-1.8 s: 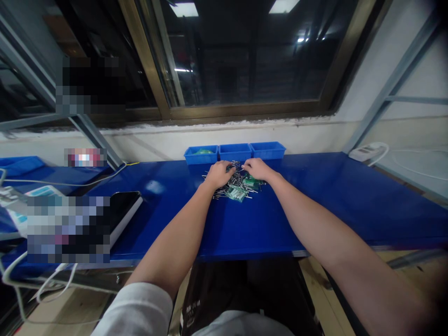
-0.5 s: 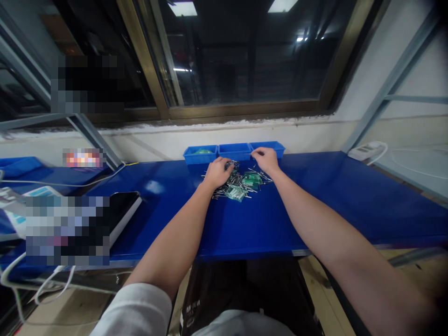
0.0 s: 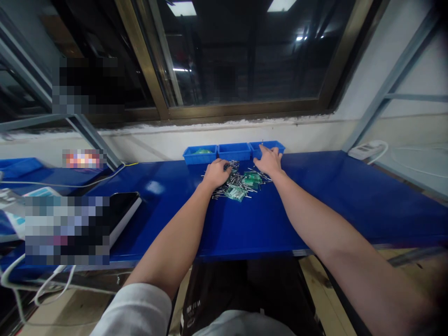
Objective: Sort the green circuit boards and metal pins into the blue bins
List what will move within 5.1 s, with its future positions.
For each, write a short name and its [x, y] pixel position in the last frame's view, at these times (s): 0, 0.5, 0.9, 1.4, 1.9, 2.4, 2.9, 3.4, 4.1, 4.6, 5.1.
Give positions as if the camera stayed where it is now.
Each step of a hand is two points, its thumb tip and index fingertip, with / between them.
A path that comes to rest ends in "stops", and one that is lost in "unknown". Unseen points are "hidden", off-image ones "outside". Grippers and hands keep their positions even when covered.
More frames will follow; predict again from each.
metal pin: hidden hidden hidden hidden [239, 162] [236, 162] [236, 161] [249, 153] hidden hidden hidden
right hand: [255, 158]/[259, 146] [252, 161]/[258, 147] [242, 169]/[248, 163] [243, 172]/[242, 173] [240, 161]/[239, 162] [238, 158]/[240, 164] [237, 158]/[239, 162] [248, 156]/[246, 153] [252, 159]/[258, 146] [246, 171]/[251, 168] [244, 168]/[247, 168]

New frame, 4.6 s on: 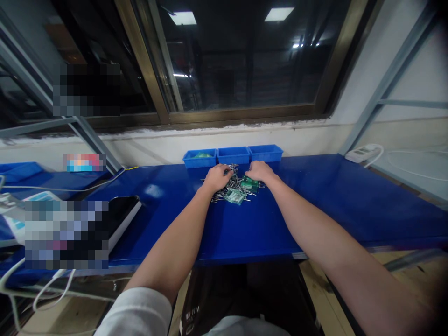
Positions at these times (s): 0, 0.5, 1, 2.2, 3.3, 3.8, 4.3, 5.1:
metal pin: hidden [243, 170] [235, 167] [248, 150] hidden hidden hidden hidden
left hand: [233, 172]/[232, 171] [233, 172]/[233, 171] [234, 171]/[236, 169] [230, 170]/[226, 162] [233, 174]/[230, 170] [233, 174]/[230, 172] [233, 174]/[231, 173] [238, 171]/[238, 172]
right hand: [245, 174]/[250, 172] [244, 171]/[246, 172] [235, 168]/[235, 172] [242, 168]/[244, 152] [255, 169]/[251, 166] [257, 168]/[262, 165] [254, 177]/[254, 176] [237, 163]/[237, 163]

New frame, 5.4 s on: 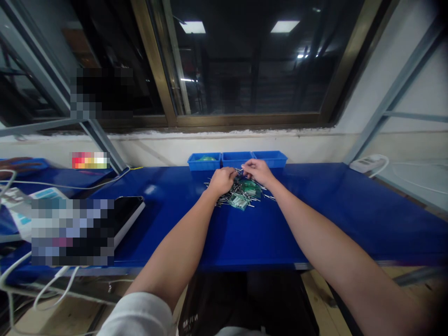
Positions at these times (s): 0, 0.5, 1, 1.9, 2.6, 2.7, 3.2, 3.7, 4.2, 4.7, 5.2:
metal pin: [240, 170] [241, 171] [257, 159] hidden hidden hidden hidden hidden hidden hidden hidden
metal pin: hidden hidden hidden hidden [240, 171] [240, 171] [242, 169] [259, 158] hidden hidden hidden
left hand: [236, 172]/[236, 178] [237, 174]/[237, 175] [234, 175]/[233, 169] [237, 175]/[234, 174] [240, 175]/[240, 174] [240, 175]/[241, 176] [239, 173]/[238, 172] stops
right hand: [241, 166]/[244, 169] [244, 168]/[244, 170] [256, 166]/[255, 160] [252, 177]/[254, 179] [240, 171]/[242, 176] [240, 171]/[242, 176] [246, 165]/[246, 168] [261, 168]/[260, 159] [254, 171]/[254, 167] [251, 180]/[251, 182] [249, 173]/[247, 175]

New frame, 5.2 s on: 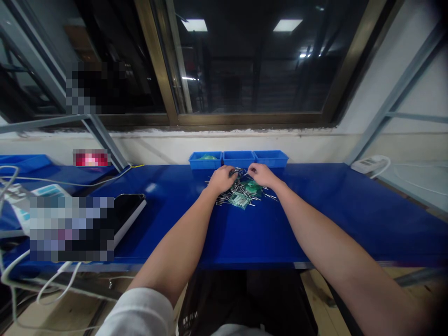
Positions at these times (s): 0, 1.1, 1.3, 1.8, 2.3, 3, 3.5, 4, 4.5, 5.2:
metal pin: [246, 175] [247, 167] [259, 163] hidden hidden hidden hidden hidden hidden hidden
metal pin: hidden hidden hidden hidden hidden [239, 169] [246, 164] hidden hidden hidden
right hand: [250, 172]/[248, 174] [251, 167]/[249, 169] [258, 167]/[256, 163] [264, 167]/[265, 157] [259, 176]/[261, 175] [242, 171]/[243, 171] [249, 166]/[249, 165] [257, 169]/[261, 154] [255, 176]/[259, 177] [249, 179]/[251, 182]

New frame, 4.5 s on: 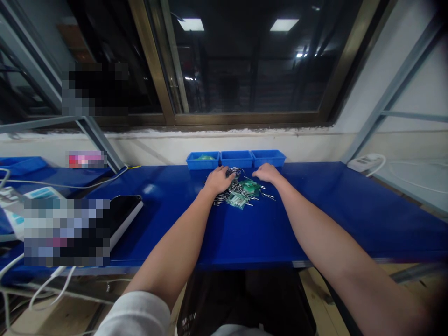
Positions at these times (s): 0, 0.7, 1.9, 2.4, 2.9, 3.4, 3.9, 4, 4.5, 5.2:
metal pin: hidden [246, 178] [238, 169] hidden hidden hidden hidden hidden hidden hidden
left hand: [234, 174]/[228, 168] [237, 178]/[231, 173] [235, 171]/[234, 175] [234, 173]/[233, 172] [236, 175]/[232, 171] [252, 190]/[245, 181] [241, 185]/[245, 173] [240, 184]/[245, 178] [243, 182]/[243, 179] [245, 177]/[244, 175]
right hand: [253, 175]/[257, 177] [247, 179]/[249, 181] [241, 169]/[242, 172] [255, 167]/[261, 153] [254, 172]/[255, 170] [246, 183]/[248, 181] [251, 177]/[252, 178] [255, 179]/[256, 180] [255, 184]/[254, 185] [242, 174]/[244, 172]

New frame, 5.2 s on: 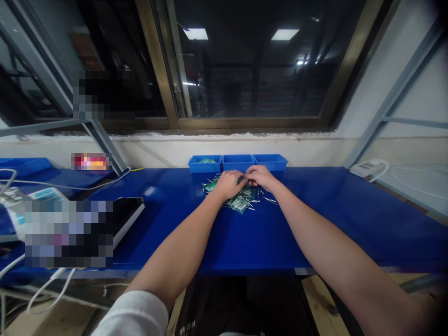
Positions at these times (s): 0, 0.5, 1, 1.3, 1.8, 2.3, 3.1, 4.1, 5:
metal pin: [245, 175] [242, 174] [244, 171] [258, 164] hidden hidden hidden hidden hidden
metal pin: hidden hidden hidden hidden hidden hidden hidden [242, 175] [259, 156]
left hand: [247, 181]/[246, 178] [240, 175]/[239, 179] [239, 175]/[238, 172] [233, 174]/[230, 171] [233, 177]/[230, 176] [237, 179]/[232, 177] [241, 183]/[233, 178] [241, 177]/[240, 181] [240, 179]/[235, 175]
right hand: [244, 178]/[246, 176] [241, 174]/[246, 174] [248, 171]/[247, 172] [258, 170]/[256, 165] [262, 170]/[263, 158] [259, 176]/[262, 157] [261, 195]/[260, 194] [242, 174]/[244, 175] [256, 170]/[259, 157]

